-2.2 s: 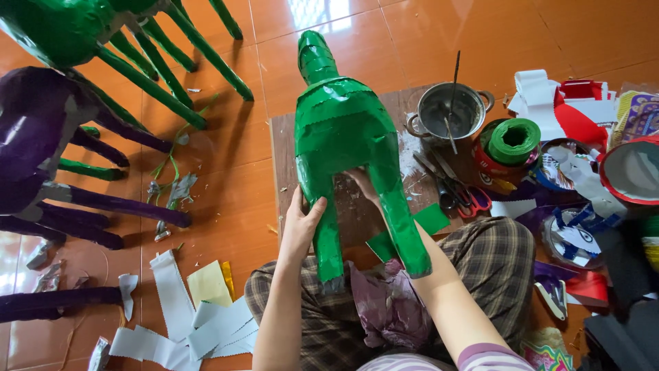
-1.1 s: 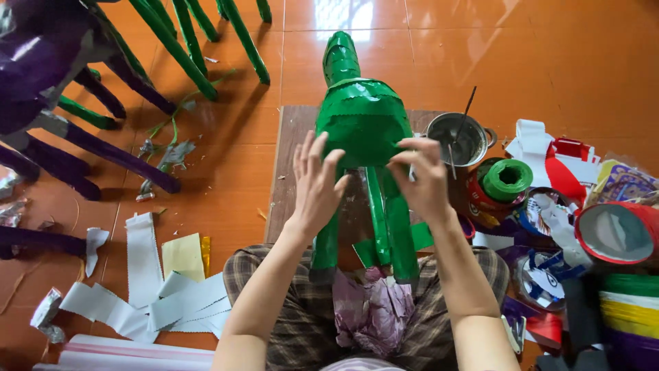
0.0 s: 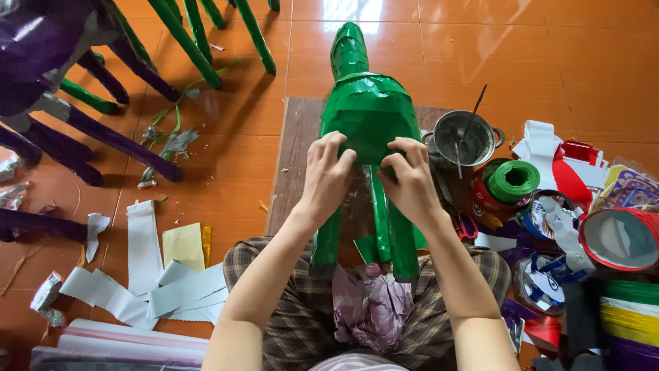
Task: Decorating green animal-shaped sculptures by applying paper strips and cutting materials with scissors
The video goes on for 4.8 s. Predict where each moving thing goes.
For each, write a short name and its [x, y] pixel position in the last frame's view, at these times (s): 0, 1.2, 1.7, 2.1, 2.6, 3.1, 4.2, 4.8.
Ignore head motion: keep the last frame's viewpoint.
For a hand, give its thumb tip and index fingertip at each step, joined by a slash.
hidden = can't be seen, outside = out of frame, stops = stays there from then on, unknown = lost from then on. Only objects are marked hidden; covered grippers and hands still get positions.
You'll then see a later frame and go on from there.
green animal sculpture: [369, 122] [374, 123] [391, 128] stops
short green paper strip with white back: [369, 139] [374, 139] [391, 139] stops
left hand: [353, 158]/[351, 157] [355, 165]/[354, 121] [314, 203]/[306, 194] [312, 206]/[310, 198] [313, 236]/[316, 229] [322, 253]/[320, 247] [323, 248]/[324, 240] [327, 250]/[324, 249]
right hand: [381, 170]/[385, 165] [398, 164]/[394, 135] [390, 239]/[379, 231] [427, 234]/[431, 224] [447, 218]/[444, 212] [429, 229]/[427, 220] [427, 232]/[430, 220] [421, 226]/[427, 215]

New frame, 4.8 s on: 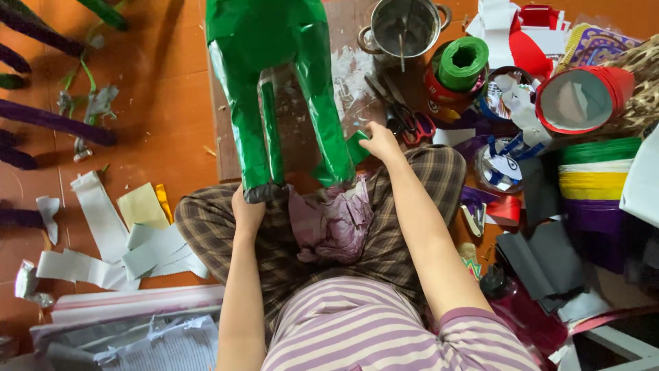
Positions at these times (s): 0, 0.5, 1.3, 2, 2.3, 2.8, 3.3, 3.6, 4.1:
short green paper strip with white back: [268, 41] [268, 41] [264, 40] [269, 66] [279, 108] [283, 113] [286, 106] [287, 102] [280, 67]
long green paper strip with white back: [356, 147] [354, 152] [376, 127] [373, 128] [373, 132] [347, 167] stops
left hand: [262, 188]/[260, 188] [204, 102]/[197, 84] [235, 36]/[225, 34] [257, 80]/[248, 60] [262, 121]/[265, 114] [268, 129]/[270, 118] [267, 114]/[269, 105] [271, 98]/[270, 93] [269, 58]/[258, 55]
right hand: [361, 142]/[366, 129] [360, 140]/[364, 139] [395, 107]/[395, 105] [385, 110]/[386, 107] [379, 116]/[387, 102] [352, 101]/[346, 88] [306, 101]/[292, 79] [313, 67]/[299, 41] [291, 77]/[301, 70]

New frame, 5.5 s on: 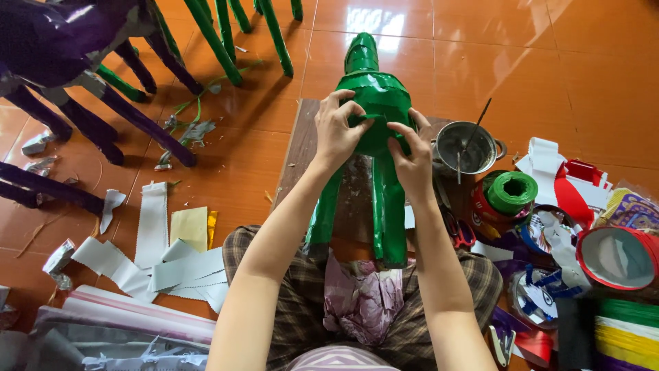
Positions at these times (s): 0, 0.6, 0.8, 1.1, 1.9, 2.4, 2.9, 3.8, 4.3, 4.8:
green animal sculpture: [373, 108] [380, 114] [380, 116] [380, 119] [385, 123] [385, 123] [374, 127] [367, 136] [369, 143] [364, 131]
left hand: [374, 121]/[363, 117] [365, 133]/[371, 114] [368, 155]/[374, 119] [365, 157]/[372, 116] [297, 209]/[296, 203] [314, 216]/[320, 210] [339, 233]/[328, 186] [327, 195]/[328, 178] [338, 196]/[332, 182] [330, 191]/[330, 176]
right hand: [388, 139]/[388, 122] [397, 148]/[400, 122] [383, 158]/[396, 124] [387, 161]/[397, 124] [415, 238]/[423, 230] [424, 213]/[415, 211] [393, 228]/[395, 203] [362, 212]/[368, 194] [361, 208]/[370, 192] [381, 205]/[394, 188]

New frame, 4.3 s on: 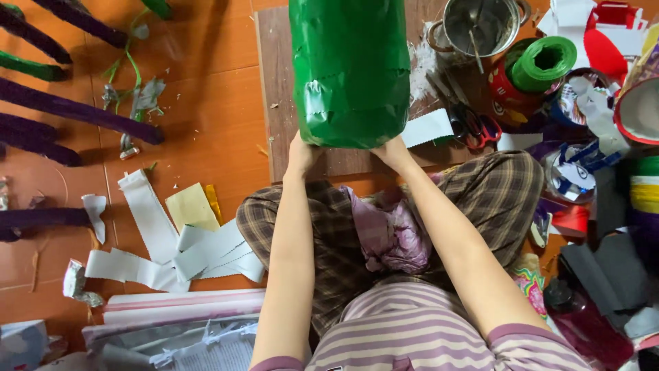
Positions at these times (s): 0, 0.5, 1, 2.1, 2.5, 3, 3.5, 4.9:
green animal sculpture: [350, 72] [340, 58] [374, 76] [412, 56] [431, 44] [437, 61] [440, 93] [440, 93]
long green paper strip with white back: [426, 128] [426, 128] [426, 128] [426, 128] [426, 128] [426, 128] [426, 128] [394, 209]
left hand: [328, 148]/[315, 132] [318, 146]/[311, 127] [318, 158]/[300, 136] [336, 112]/[307, 105] [357, 137]/[319, 119] [353, 140]/[314, 123] [338, 174]/[312, 159] [389, 193]/[385, 190]
right hand: [361, 156]/[365, 132] [382, 144]/[392, 118] [347, 172]/[355, 157] [425, 142]/[431, 139] [421, 128]/[428, 117] [419, 136]/[433, 123] [456, 152]/[457, 131] [419, 203]/[413, 196]

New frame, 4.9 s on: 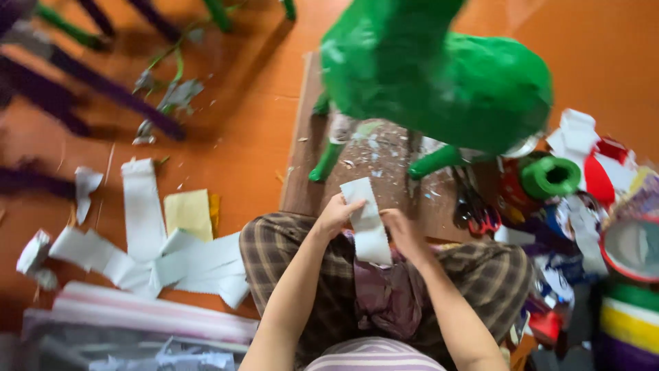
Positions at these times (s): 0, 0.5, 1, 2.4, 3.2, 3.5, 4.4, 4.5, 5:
long green paper strip with white back: [366, 220] [360, 216] [353, 218] [385, 209] [386, 223] [387, 227] [379, 200] [377, 195] [388, 219]
black-handled scissors: [462, 203] [462, 203] [462, 203] [427, 258] [422, 249] [419, 246] [460, 200] [456, 184] [453, 217]
thin glue stick: [517, 146] [517, 146] [517, 146] [517, 146] [517, 146] [517, 146] [517, 146] [517, 146] [571, 145]
left hand: [366, 200]/[363, 198] [355, 201]/[363, 195] [351, 197]/[353, 195] [382, 203]/[379, 179] [382, 217]/[391, 194] [383, 220]/[392, 198] [369, 192]/[369, 174] [368, 191]/[369, 173] [380, 189]/[374, 166]
right hand: [389, 215]/[386, 209] [488, 169]/[499, 163] [515, 160]/[515, 148] [418, 288]/[430, 250] [417, 276]/[422, 246] [416, 272]/[418, 239] [454, 208]/[463, 188] [451, 200]/[455, 187] [510, 164]/[510, 163]

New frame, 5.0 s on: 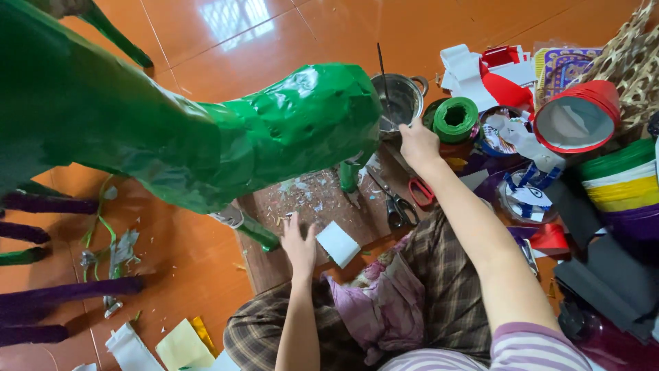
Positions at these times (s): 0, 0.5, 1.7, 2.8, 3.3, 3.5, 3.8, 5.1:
small cut piece of paper: hidden [303, 227] [312, 239] [308, 238] [303, 234] [304, 232] [303, 234] [212, 230]
thin glue stick: [392, 123] hidden [343, 258] [345, 256] [337, 263] [343, 259] [384, 221] [346, 216]
left hand: [315, 225]/[296, 210] [304, 229]/[295, 222] [312, 251]/[303, 227] [304, 246]/[296, 226] [297, 245]/[289, 221] [298, 244]/[289, 221] [297, 242]/[288, 219] [247, 229]/[170, 242]
right hand: [404, 133]/[404, 132] [428, 261]/[416, 255] [376, 277]/[363, 267] [378, 273]/[363, 263] [375, 280]/[358, 270] [385, 278]/[369, 268] [408, 254]/[401, 238] [225, 214]/[234, 216]

